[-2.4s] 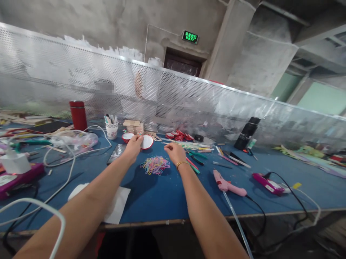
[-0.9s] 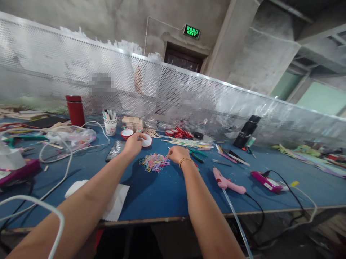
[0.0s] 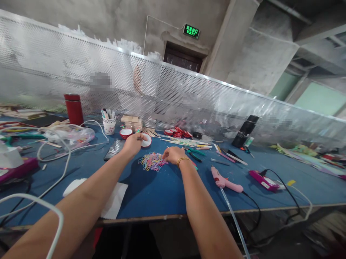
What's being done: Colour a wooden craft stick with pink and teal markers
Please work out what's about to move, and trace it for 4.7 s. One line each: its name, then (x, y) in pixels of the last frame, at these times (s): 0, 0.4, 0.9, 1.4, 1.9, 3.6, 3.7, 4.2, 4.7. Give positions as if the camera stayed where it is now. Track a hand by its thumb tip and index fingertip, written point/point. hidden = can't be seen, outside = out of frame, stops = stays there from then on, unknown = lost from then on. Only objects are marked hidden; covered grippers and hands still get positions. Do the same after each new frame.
round red lid with white inside: (145, 140) (146, 140) (146, 140) (146, 141) (151, 143) hidden (150, 142) (151, 146) (152, 147)
small rubber band: hidden hidden hidden (162, 151) (156, 147) (154, 137) (153, 138) hidden hidden
left hand: (144, 141)/(147, 141) (143, 141)/(147, 141) (144, 141)/(147, 141) (146, 143)/(148, 141) (157, 150)/(155, 148) unknown
right hand: (167, 160)/(163, 159) (167, 159)/(165, 159) (169, 160)/(166, 160) (164, 151)/(162, 151) (158, 148)/(157, 149) (156, 142)/(158, 130) (153, 147)/(158, 131) (148, 157)/(153, 137) (148, 158)/(152, 138)

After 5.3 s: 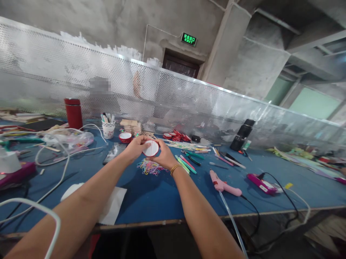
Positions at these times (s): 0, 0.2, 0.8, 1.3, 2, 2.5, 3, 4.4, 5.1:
round red lid with white inside: (151, 148) (150, 147) (152, 153) (152, 154) (151, 147) (146, 146) (144, 151) (144, 149) (145, 147)
left hand: (154, 144)/(151, 141) (154, 142)/(151, 140) (155, 150)/(154, 147) (154, 151)/(154, 148) (154, 144)/(152, 141) (149, 142)/(146, 141) (145, 148)/(148, 146) (145, 146)/(142, 142) (142, 148)/(144, 145)
right hand: (146, 159)/(152, 142) (148, 153)/(151, 143) (158, 142)/(154, 144) (156, 144)/(157, 146) (159, 145)/(161, 148) (164, 160)/(161, 159) (161, 153)/(160, 155) (152, 162)/(150, 160) (155, 151)/(153, 151)

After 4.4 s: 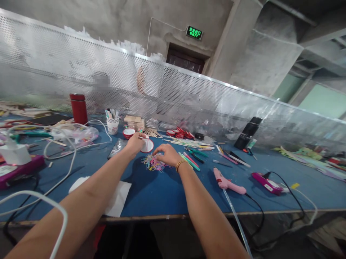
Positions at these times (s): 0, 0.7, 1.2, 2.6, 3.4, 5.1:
round red lid with white inside: (147, 145) (149, 143) (150, 144) (153, 148) (152, 145) (155, 145)
small rubber band: hidden (157, 146) (156, 148) (155, 142) (159, 138) hidden
left hand: (148, 142)/(145, 138) (146, 144)/(147, 141) (150, 143)/(152, 141) (155, 144)/(154, 147) (152, 145)/(152, 140) (154, 142)/(152, 137)
right hand: (155, 158)/(153, 156) (158, 148)/(157, 147) (159, 151)/(156, 149) (158, 143)/(159, 145) (165, 137)/(167, 127) (148, 157)/(154, 139)

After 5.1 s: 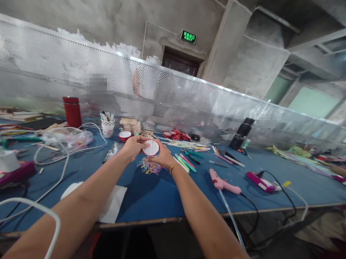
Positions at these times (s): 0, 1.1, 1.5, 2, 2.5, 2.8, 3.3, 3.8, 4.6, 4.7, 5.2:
round red lid with white inside: (151, 147) (151, 154) (151, 153) (151, 148) (144, 144) (142, 144) (145, 145) (145, 144) (144, 143) stops
left hand: (150, 145)/(148, 140) (154, 152)/(150, 146) (153, 151)/(149, 145) (153, 146)/(148, 140) (146, 142)/(141, 138) (144, 141)/(141, 138) (145, 146)/(146, 137) (144, 146)/(146, 137) (143, 146)/(144, 137) (143, 145)/(144, 137) (142, 143)/(139, 134)
right hand: (144, 160)/(150, 141) (156, 141)/(156, 140) (156, 141)/(155, 140) (155, 142)/(155, 142) (158, 151)/(157, 152) (149, 161)/(148, 156) (157, 156)/(152, 156) (160, 154)/(155, 153) (151, 157)/(150, 156) (150, 158)/(148, 157) (152, 154)/(152, 156)

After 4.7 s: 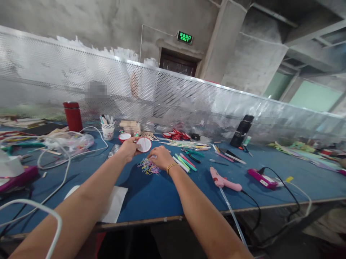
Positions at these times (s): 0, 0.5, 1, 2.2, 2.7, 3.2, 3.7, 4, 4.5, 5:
round red lid with white inside: (144, 145) (142, 143) (145, 146) (147, 148) (149, 149) (151, 151) (153, 149) stops
small rubber band: hidden (150, 155) (152, 146) (151, 144) hidden hidden hidden hidden hidden hidden
left hand: (142, 146)/(143, 139) (142, 144)/(139, 136) (149, 148)/(150, 143) (147, 149)/(148, 145) (150, 149)/(147, 144) (152, 150)/(148, 145) (151, 148)/(148, 144) stops
right hand: (150, 159)/(148, 158) (152, 155)/(152, 156) (152, 148)/(153, 149) (151, 149)/(154, 134) (146, 161)/(150, 139) (146, 160)/(150, 142) (145, 159)/(152, 142) (145, 158)/(155, 138) (144, 159)/(150, 140) (144, 159)/(150, 142)

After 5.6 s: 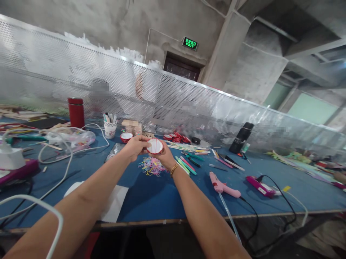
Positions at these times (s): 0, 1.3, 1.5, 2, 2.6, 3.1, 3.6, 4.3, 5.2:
round red lid with white inside: (155, 146) (157, 154) (156, 150) (150, 141) (151, 141) (152, 144) (153, 149) (151, 151) (158, 148)
left hand: (152, 145)/(149, 140) (155, 153)/(153, 147) (156, 149)/(153, 144) (149, 140)/(144, 136) (149, 140)/(145, 136) (152, 142)/(147, 138) (154, 147)/(150, 144) (153, 143)/(150, 144) (156, 153)/(159, 145)
right hand: (149, 154)/(154, 140) (166, 140)/(160, 140) (159, 143)/(156, 143) (151, 150)/(153, 146) (150, 151)/(153, 146) (154, 149)/(155, 144) (156, 145)/(155, 146) (154, 147)/(154, 148) (161, 145)/(160, 144)

